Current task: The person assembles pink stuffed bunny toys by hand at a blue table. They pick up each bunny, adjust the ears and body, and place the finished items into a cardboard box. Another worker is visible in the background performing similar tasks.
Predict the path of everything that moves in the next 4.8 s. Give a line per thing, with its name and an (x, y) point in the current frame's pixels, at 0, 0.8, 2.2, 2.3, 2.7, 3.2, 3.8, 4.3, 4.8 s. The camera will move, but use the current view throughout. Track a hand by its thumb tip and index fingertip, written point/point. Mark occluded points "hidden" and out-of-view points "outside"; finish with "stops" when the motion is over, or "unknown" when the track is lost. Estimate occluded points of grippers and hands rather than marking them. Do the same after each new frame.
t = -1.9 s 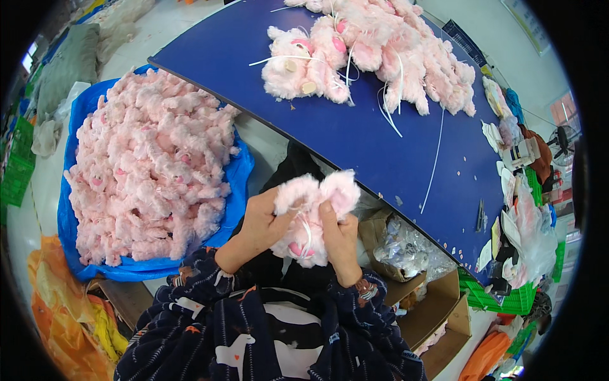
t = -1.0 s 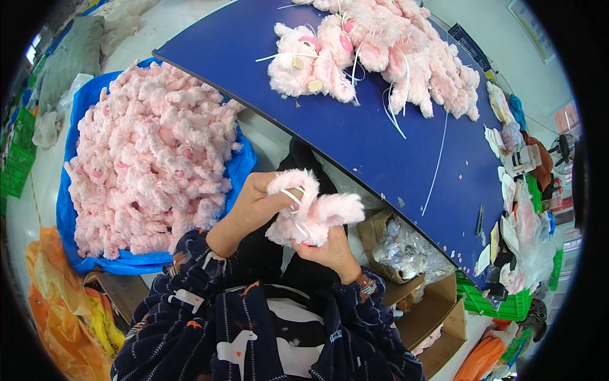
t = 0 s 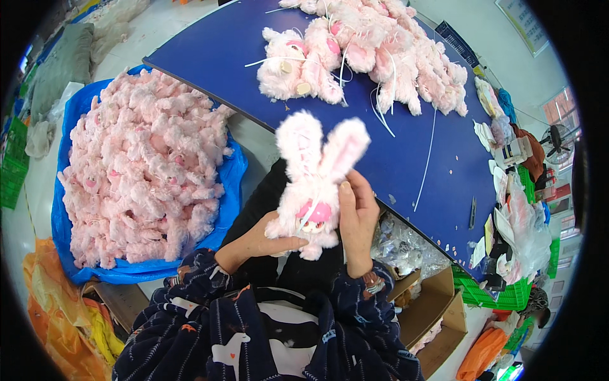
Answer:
pink plush bunny: (312, 195) (309, 193) (291, 177) (291, 179) (270, 167) (260, 170) (247, 197) hidden hidden
pink plush bunny: (284, 65) (284, 65) (284, 65) (284, 65) (284, 65) (284, 65) (284, 65) (281, 64) (294, 153)
left hand: (304, 245)/(310, 216) (309, 244)/(311, 204) (296, 216)/(299, 200) (295, 216)/(297, 198) (279, 198)/(280, 184) (276, 201)/(273, 181) (271, 210)/(270, 191) (175, 165)/(186, 152) (299, 193)/(307, 173)
right hand: (344, 184)/(342, 184) (324, 208)/(330, 198) (315, 223)/(318, 209) (317, 221)/(316, 209) (298, 232)/(306, 214) (293, 216)/(288, 204) (283, 214)/(279, 221) (300, 99)/(301, 87) (326, 220)/(311, 206)

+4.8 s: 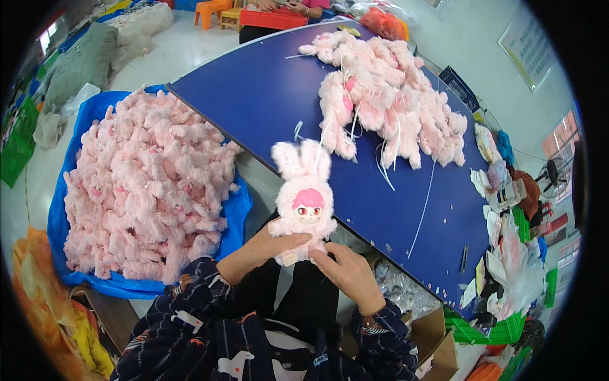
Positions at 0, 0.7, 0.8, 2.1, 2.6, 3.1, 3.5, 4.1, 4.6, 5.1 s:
pink plush bunny: (304, 202) (306, 218) (307, 218) (302, 243) (284, 224) hidden hidden hidden hidden hidden
pink plush bunny: (336, 110) (336, 110) (336, 110) (336, 110) (336, 110) (337, 108) (282, 195) (311, 237) (322, 255) (302, 223)
left hand: (305, 238)/(313, 220) (306, 248)/(311, 230) (307, 249)/(312, 230) (288, 274)/(293, 259) (269, 258)/(272, 237) (228, 213)/(235, 199) (282, 227)/(272, 195) (307, 275)/(315, 243) (302, 290)/(314, 269) (300, 260)/(302, 242)
right hand: (328, 264)/(315, 250) (300, 283)/(304, 268) (298, 283)/(301, 269) (335, 220)/(328, 207) (350, 204)/(342, 195) (340, 158)/(346, 151) (298, 249)/(298, 243) (372, 241)/(371, 228) (348, 236)/(346, 227) (351, 247)/(359, 234)

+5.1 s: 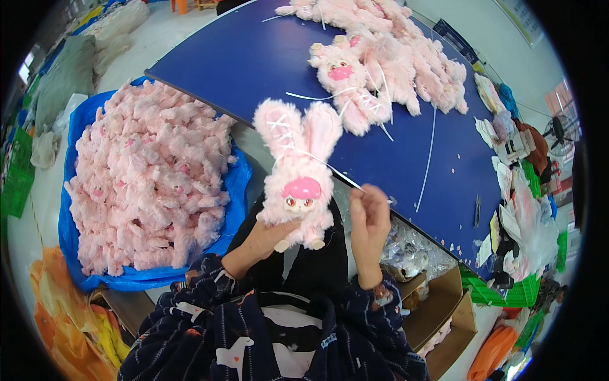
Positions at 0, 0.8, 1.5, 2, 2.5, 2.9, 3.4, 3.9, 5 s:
pink plush bunny: (298, 183) (283, 170) (274, 184) (252, 166) (183, 141) hidden hidden hidden hidden
pink plush bunny: (344, 79) (344, 79) (344, 79) (344, 79) (344, 79) (348, 82) (344, 165) (305, 223) (332, 222)
left hand: (300, 223)/(301, 204) (290, 209)/(292, 191) (283, 216)/(283, 197) (272, 209)/(276, 193) (202, 188)/(203, 173) (229, 184)/(240, 176) (259, 163)/(288, 163) (320, 226)/(325, 211) (326, 263)/(328, 224)
right hand: (352, 203)/(360, 189) (313, 235)/(319, 218) (312, 223)/(305, 213) (274, 243)/(275, 226) (280, 210)/(288, 201) (356, 134)/(359, 121) (398, 220)/(401, 207) (328, 234)/(338, 215) (327, 258)/(331, 230)

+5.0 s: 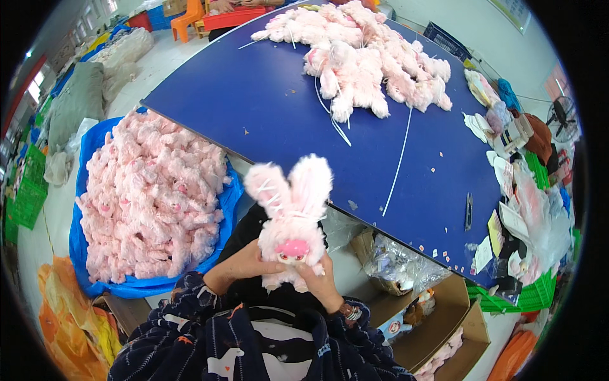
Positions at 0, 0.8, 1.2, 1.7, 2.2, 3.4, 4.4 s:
pink plush bunny: (291, 229) (283, 224) (275, 218) (244, 187) (241, 199) hidden hidden
left hand: (287, 269)/(293, 233) (273, 263)/(281, 234) (274, 257)/(281, 234) (252, 228)/(256, 210) (238, 231)/(236, 210) (224, 257)/(223, 252) (235, 96)/(237, 91)
right hand: (293, 266)/(300, 239) (322, 185)/(305, 188) (324, 189)/(311, 193) (270, 229)/(269, 217) (280, 226)/(274, 227) (358, 262)/(352, 258) (437, 225)/(439, 218)

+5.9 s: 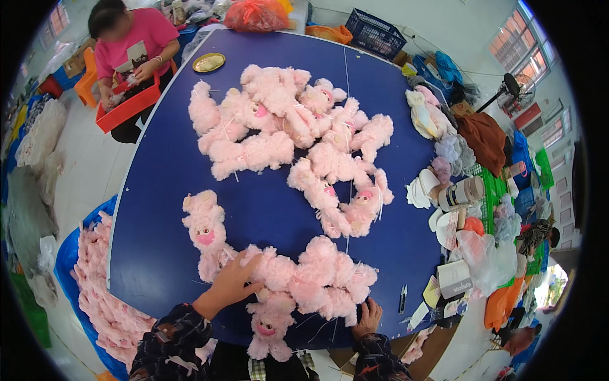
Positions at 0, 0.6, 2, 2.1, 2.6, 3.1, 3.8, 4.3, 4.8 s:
bunch of pink plush bunnies: (247, 138) (247, 128) (260, 133) (260, 136) (248, 143) stops
pink plush bunny: (281, 95) (281, 95) (281, 95) (281, 95) (271, 101) (258, 117) hidden hidden hidden
left hand: (259, 281)/(255, 255) (232, 159)/(224, 138) (227, 131)/(223, 124) (233, 143)/(231, 135) (212, 158)/(207, 147) (213, 157)/(209, 147) (212, 158)/(209, 148) stops
right hand: (350, 316)/(362, 303) (354, 316)/(367, 306) (320, 135)/(326, 130) (312, 146)/(316, 141) (302, 105)/(308, 83) (271, 125)/(277, 114) (292, 108)/(294, 96) (297, 90)/(300, 80) (316, 86)/(320, 89)

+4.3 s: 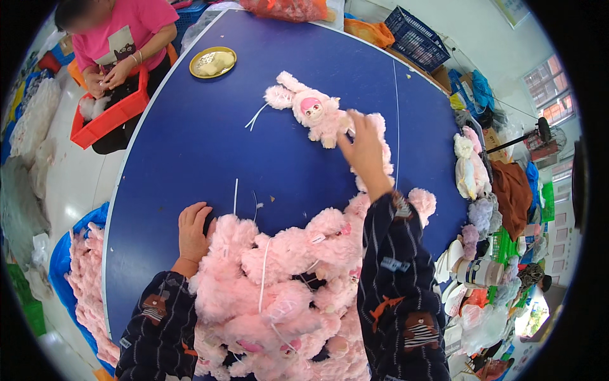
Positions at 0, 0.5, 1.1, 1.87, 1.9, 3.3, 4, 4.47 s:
pink plush bunny: (312, 110) (312, 110) (360, 160) hidden hidden hidden hidden hidden
pink plush bunny: (376, 148) (371, 149) (363, 170) hidden hidden hidden hidden hidden
pink plush bunny: (422, 203) (422, 203) (422, 203) (417, 219) (417, 217) hidden hidden hidden
left hand: (214, 220)/(210, 208) (210, 220)/(207, 209) (343, 191)/(336, 174) (269, 271)/(270, 243) (276, 272)/(276, 246) outside outside outside
right hand: (342, 137)/(349, 120) (367, 130)/(371, 134) (360, 184)/(375, 168) (402, 228)/(421, 216) (398, 228)/(414, 216) (343, 378)/(351, 368) (359, 374)/(368, 365) (357, 378)/(366, 371)

